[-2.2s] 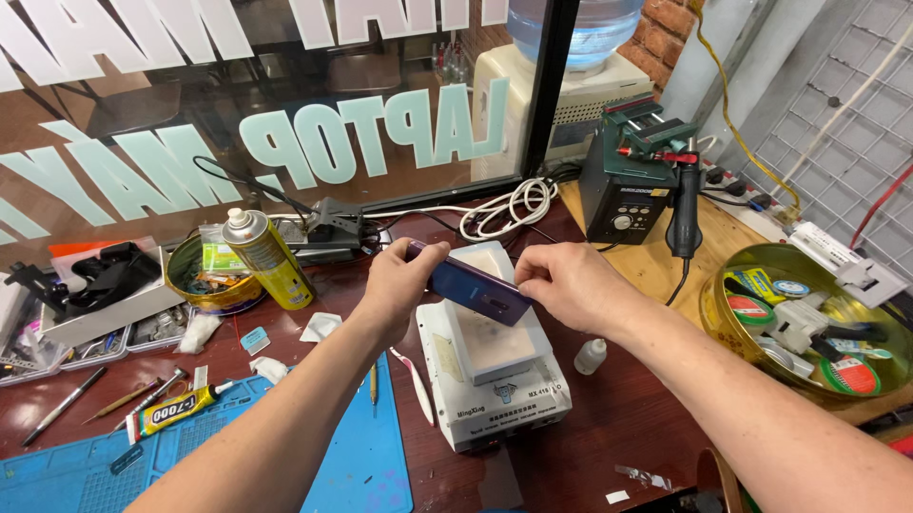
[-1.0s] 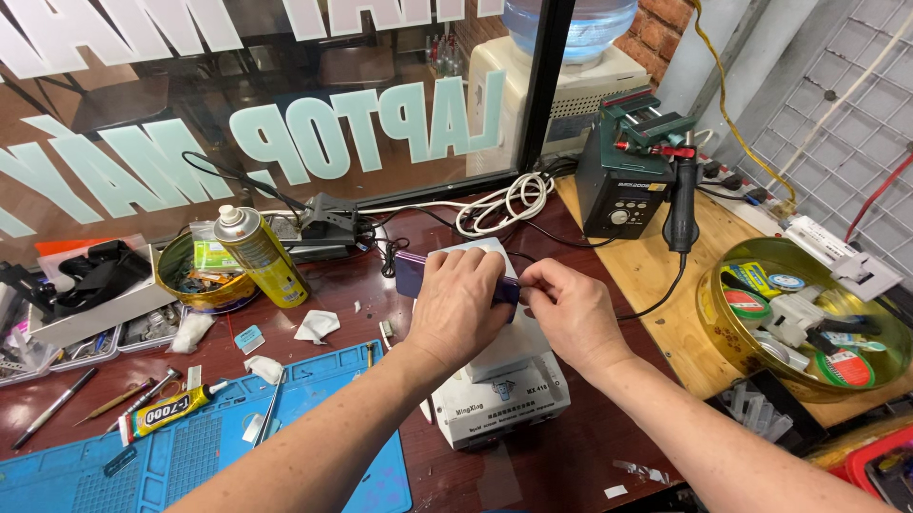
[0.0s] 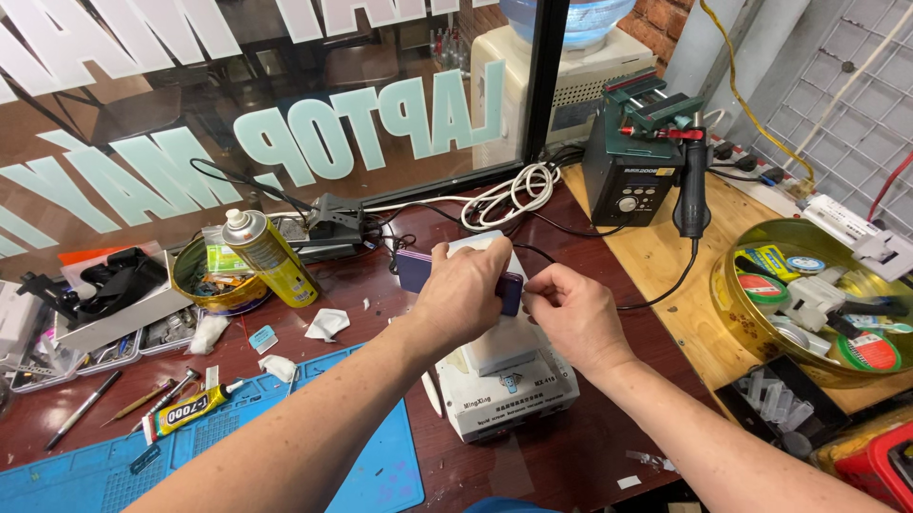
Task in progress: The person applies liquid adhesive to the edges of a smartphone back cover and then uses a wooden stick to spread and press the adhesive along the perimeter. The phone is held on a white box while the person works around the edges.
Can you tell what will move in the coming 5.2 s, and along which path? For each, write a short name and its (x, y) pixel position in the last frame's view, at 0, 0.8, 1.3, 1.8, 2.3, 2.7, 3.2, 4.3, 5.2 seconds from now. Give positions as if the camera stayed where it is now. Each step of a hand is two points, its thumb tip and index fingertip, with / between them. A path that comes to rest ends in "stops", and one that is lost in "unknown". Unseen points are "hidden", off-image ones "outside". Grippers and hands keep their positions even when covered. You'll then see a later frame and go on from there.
purple smartphone body: (458, 282) (459, 283) (458, 282) (459, 281) (461, 283) (460, 283) (492, 245) (501, 253) (493, 263)
phone back cover: (456, 285) (458, 286) (457, 285) (458, 284) (460, 286) (459, 285) (492, 250) (501, 255) (493, 266)
left hand: (495, 291)/(495, 273) (492, 294)/(496, 268) (493, 295)/(497, 269) (500, 295)/(497, 271) (498, 300)/(500, 272) (500, 291)/(495, 267) (503, 214)/(489, 200) (517, 241)/(502, 209) (523, 210)/(497, 212)
right hand: (528, 294)/(527, 295) (529, 289)/(524, 287) (529, 285)/(532, 283) (525, 305)/(526, 305) (525, 305)/(532, 300) (526, 310)/(528, 300) (546, 196)/(536, 192) (536, 221)/(533, 212) (524, 281)/(526, 273)

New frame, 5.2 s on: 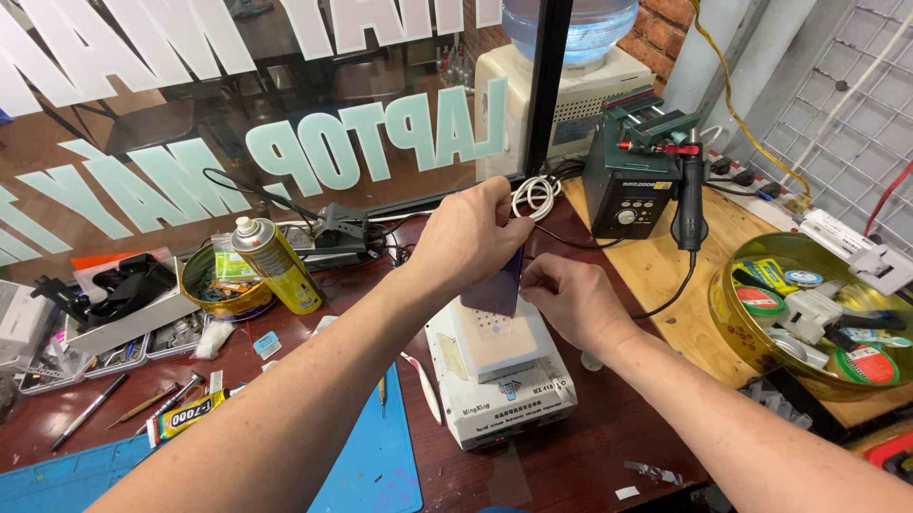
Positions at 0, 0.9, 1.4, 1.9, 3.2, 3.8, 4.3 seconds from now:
purple smartphone body: (494, 271) (474, 283) (470, 291) stops
phone back cover: (494, 274) (474, 287) (470, 295) stops
left hand: (523, 220)/(498, 220) (432, 244)/(413, 261) (458, 270)/(451, 254) (511, 305)/(497, 275) stops
right hand: (524, 289)/(526, 280) (539, 278)/(535, 271) (525, 280)/(519, 277) (530, 284)/(531, 276) (537, 308)/(537, 308) (534, 310)/(534, 310) (535, 322)/(535, 320)

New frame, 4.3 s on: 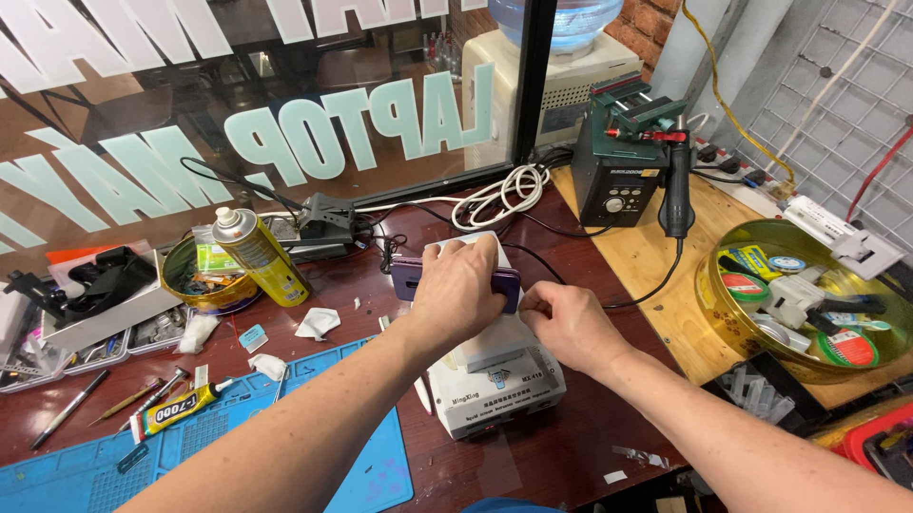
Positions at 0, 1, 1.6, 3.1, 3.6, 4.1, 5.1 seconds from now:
small translucent squeeze bottle: (581, 339) (581, 339) (573, 288) (570, 285) (608, 293) (602, 310) (577, 328)
left hand: (495, 292)/(485, 269) (491, 297)/(480, 274) (493, 318)/(482, 293) (497, 317)/(480, 292) (494, 317)/(478, 295) (502, 297)/(484, 277) (503, 301)/(484, 273)
right hand: (525, 309)/(525, 307) (596, 356)/(597, 318) (570, 311)/(576, 274) (555, 298)/(572, 277) (629, 288)/(602, 282) (600, 314)/(604, 309) (646, 273)/(627, 281)

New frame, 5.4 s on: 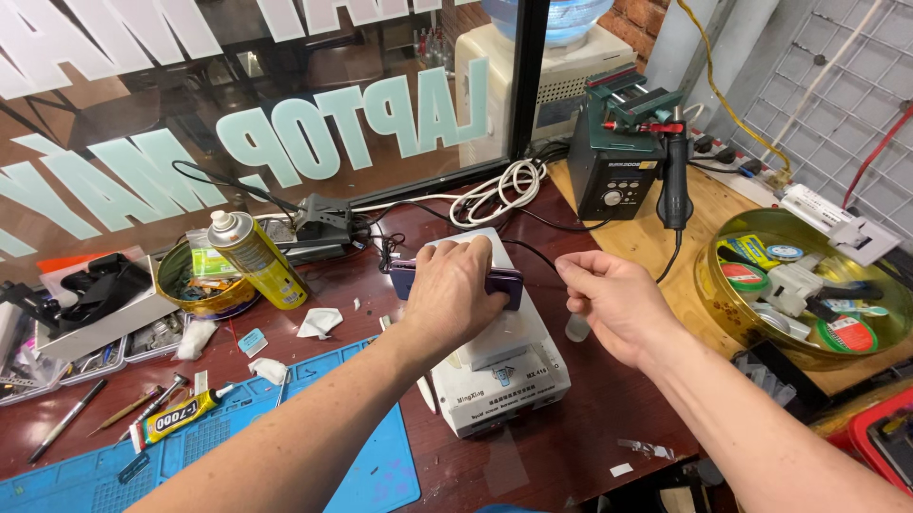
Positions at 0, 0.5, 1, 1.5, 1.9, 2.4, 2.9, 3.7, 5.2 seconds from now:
purple smartphone body: (455, 284) (456, 285) (459, 282) (455, 278) (458, 278) (458, 279) (472, 276) (486, 265) (484, 290)
phone back cover: (455, 286) (455, 288) (456, 288) (450, 293) (451, 299) (453, 326) (437, 328) (412, 328) (448, 327)
thin clear plastic pry strip: (551, 262) (543, 262) (506, 264) hidden hidden hidden hidden hidden hidden
left hand: (498, 295)/(480, 272) (498, 298)/(480, 275) (492, 298)/(483, 272) (474, 291)/(479, 279) (464, 309)/(472, 309) (454, 323)/(424, 327) (422, 330)/(374, 317) (388, 330)/(386, 317) (438, 306)/(437, 293)
right hand: (563, 265)/(558, 264) (551, 265)/(548, 276) (511, 267)/(509, 270) (506, 265)/(507, 270) (506, 264)/(508, 268) (506, 256)/(507, 265) (523, 264)/(521, 272) (544, 265)/(542, 276) (449, 275)/(449, 260)

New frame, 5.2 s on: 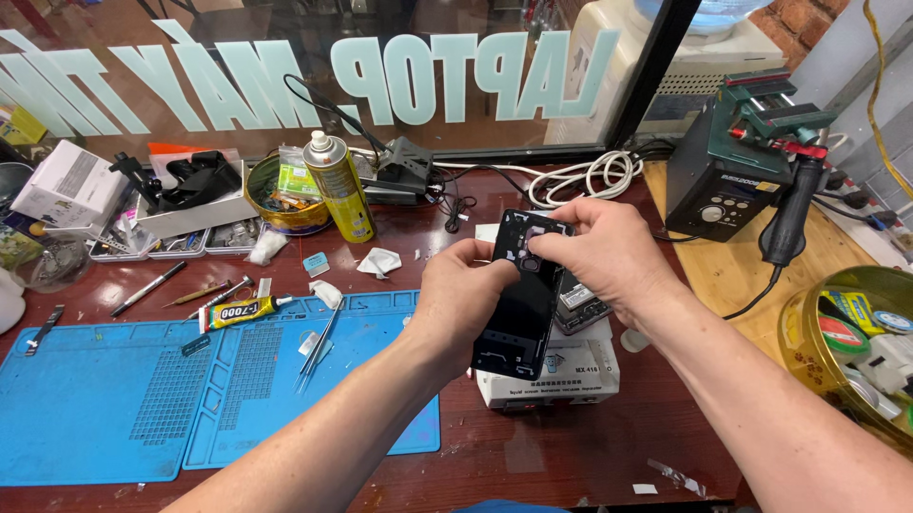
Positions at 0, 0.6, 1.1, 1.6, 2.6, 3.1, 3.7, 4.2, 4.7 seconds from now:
purple smartphone body: (568, 289) (568, 289) (568, 289) (568, 289) (568, 289) (519, 273) (566, 270) (555, 257) (552, 265)
phone back cover: (521, 295) (398, 308) (325, 356) (297, 347) (270, 367) stops
left hand: (516, 272)/(516, 259) (394, 279)/(386, 278) (312, 333)/(308, 331) (281, 327)/(288, 315) (333, 328)/(334, 323) (421, 294)/(425, 297) (546, 289)/(544, 286) (534, 268)/(527, 254) (529, 278)/(515, 261)
right hand: (534, 244)/(537, 230) (544, 242)/(537, 239) (449, 312)/(450, 309) (394, 320)/(403, 317) (389, 317)/(401, 305) (539, 266)/(553, 247) (589, 261)/(586, 259) (580, 255)/(576, 251) (571, 267)/(575, 261)

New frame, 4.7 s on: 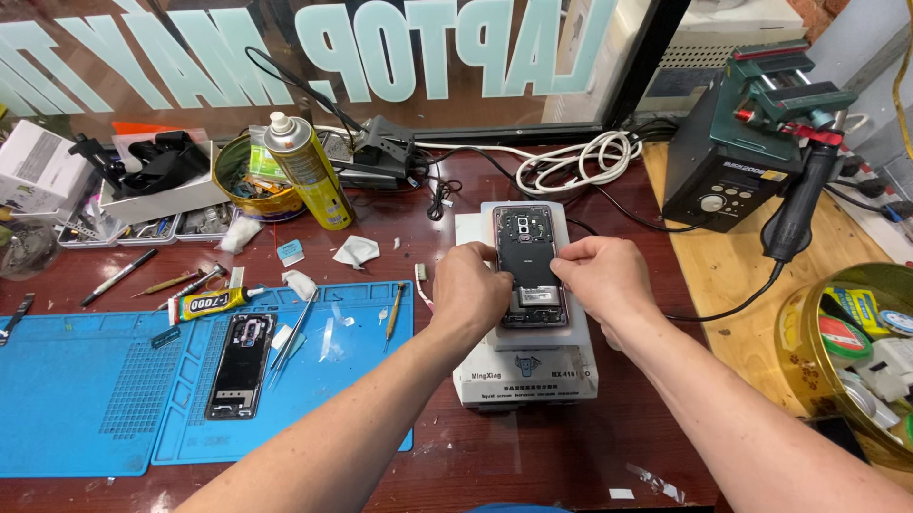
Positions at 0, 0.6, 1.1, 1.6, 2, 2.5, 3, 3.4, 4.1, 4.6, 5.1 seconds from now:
thin wood-colored stick tool: (394, 313) (394, 313) (393, 303) (392, 293) (518, 220) (558, 211) (547, 212) hidden hidden hidden hidden
left hand: (506, 278)/(493, 257) (480, 287)/(465, 258) (443, 290)/(436, 288) (392, 310)/(382, 310) (503, 246)/(497, 238) (520, 310)/(505, 285) (515, 309)/(506, 285) stops
right hand: (552, 266)/(558, 258) (569, 258)/(569, 247) (532, 266)/(549, 243) (564, 252)/(570, 250) (518, 196)/(520, 197) (565, 188)/(565, 186) (548, 193)/(549, 189) (528, 196)/(528, 189) (533, 218)/(518, 202) (529, 211)/(518, 194) (528, 208)/(515, 199)

